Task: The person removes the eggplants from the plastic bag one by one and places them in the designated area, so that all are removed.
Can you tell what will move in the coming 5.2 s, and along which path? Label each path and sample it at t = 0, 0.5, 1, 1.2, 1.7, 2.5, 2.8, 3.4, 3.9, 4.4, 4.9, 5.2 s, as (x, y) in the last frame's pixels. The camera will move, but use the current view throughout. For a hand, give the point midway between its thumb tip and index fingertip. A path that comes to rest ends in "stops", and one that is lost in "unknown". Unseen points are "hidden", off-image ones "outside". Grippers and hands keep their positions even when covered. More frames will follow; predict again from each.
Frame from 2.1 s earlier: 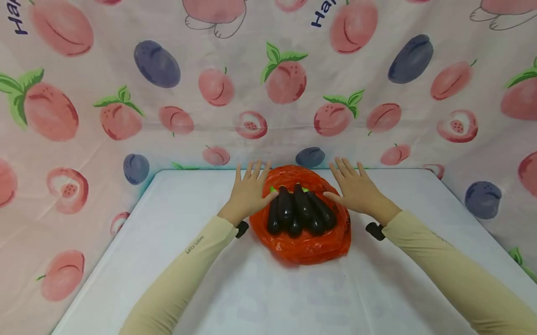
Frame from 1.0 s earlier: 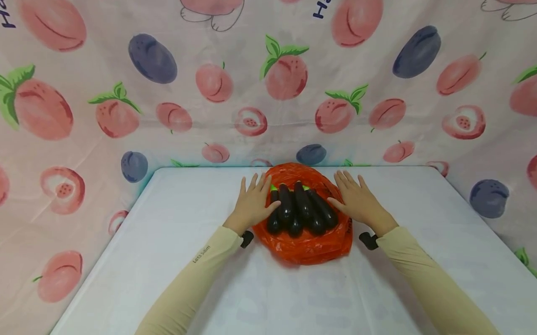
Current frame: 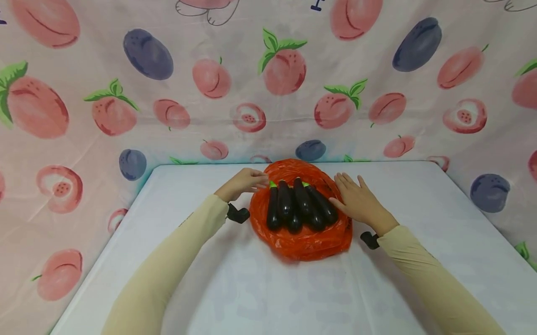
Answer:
left hand: (270, 178) (275, 181) (280, 184) (281, 187) (284, 189) (287, 192) (287, 194) (288, 194) (289, 192) (292, 193) stops
right hand: (333, 189) (335, 188) (334, 190) (335, 190) (339, 188) (333, 190) (337, 191) (343, 190) (342, 185) (339, 181) stops

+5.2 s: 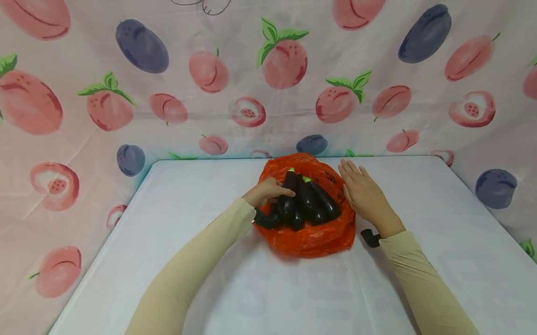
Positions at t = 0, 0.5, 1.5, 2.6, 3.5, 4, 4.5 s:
dark purple eggplant: (288, 195) (287, 191) (288, 184) (260, 182) (241, 181) stops
left hand: (292, 194) (290, 188) (287, 182) (259, 179) (240, 178) stops

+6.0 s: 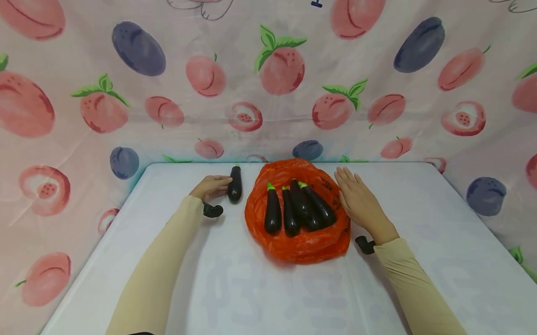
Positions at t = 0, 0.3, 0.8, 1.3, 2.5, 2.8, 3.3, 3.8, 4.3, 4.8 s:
left hand: (232, 180) (230, 181) (226, 173) (238, 165) (271, 198) (271, 204) (271, 208) (272, 211) stops

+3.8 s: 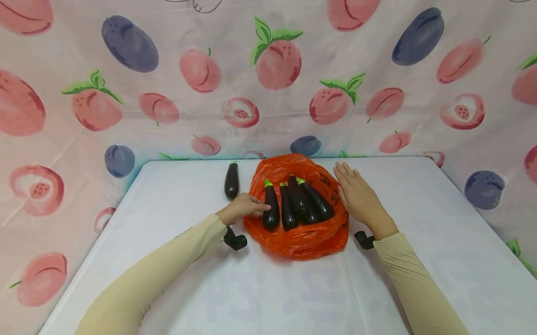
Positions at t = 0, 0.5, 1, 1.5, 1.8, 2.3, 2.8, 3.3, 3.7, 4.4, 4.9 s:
dark purple eggplant: (271, 207) (271, 206) (272, 206) (273, 204) (272, 202) (273, 198) (274, 194) (271, 189) (267, 183) (251, 176) (235, 172)
left hand: (270, 208) (271, 207) (273, 208) (273, 207) (272, 205) (272, 202) (272, 200) (268, 195) (264, 188) (249, 182) (233, 177)

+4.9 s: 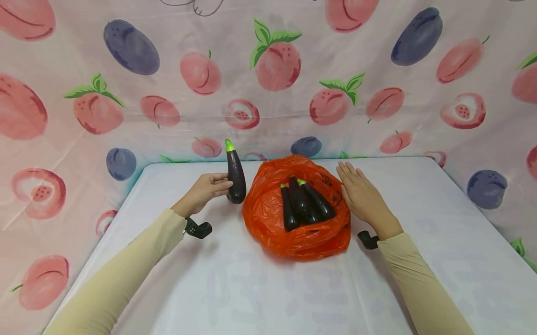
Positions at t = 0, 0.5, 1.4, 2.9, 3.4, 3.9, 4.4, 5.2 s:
dark purple eggplant: (236, 173) (221, 171) (213, 177) (217, 181) stops
left hand: (233, 179) (220, 176) (211, 181) stops

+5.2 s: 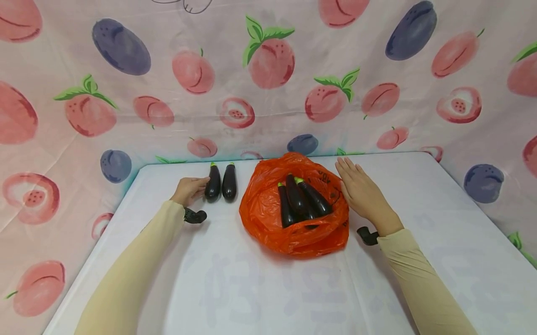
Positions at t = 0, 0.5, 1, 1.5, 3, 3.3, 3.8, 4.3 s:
left hand: (209, 179) (210, 181) (211, 180) (212, 179) (208, 162) (225, 162) (242, 167) (256, 169)

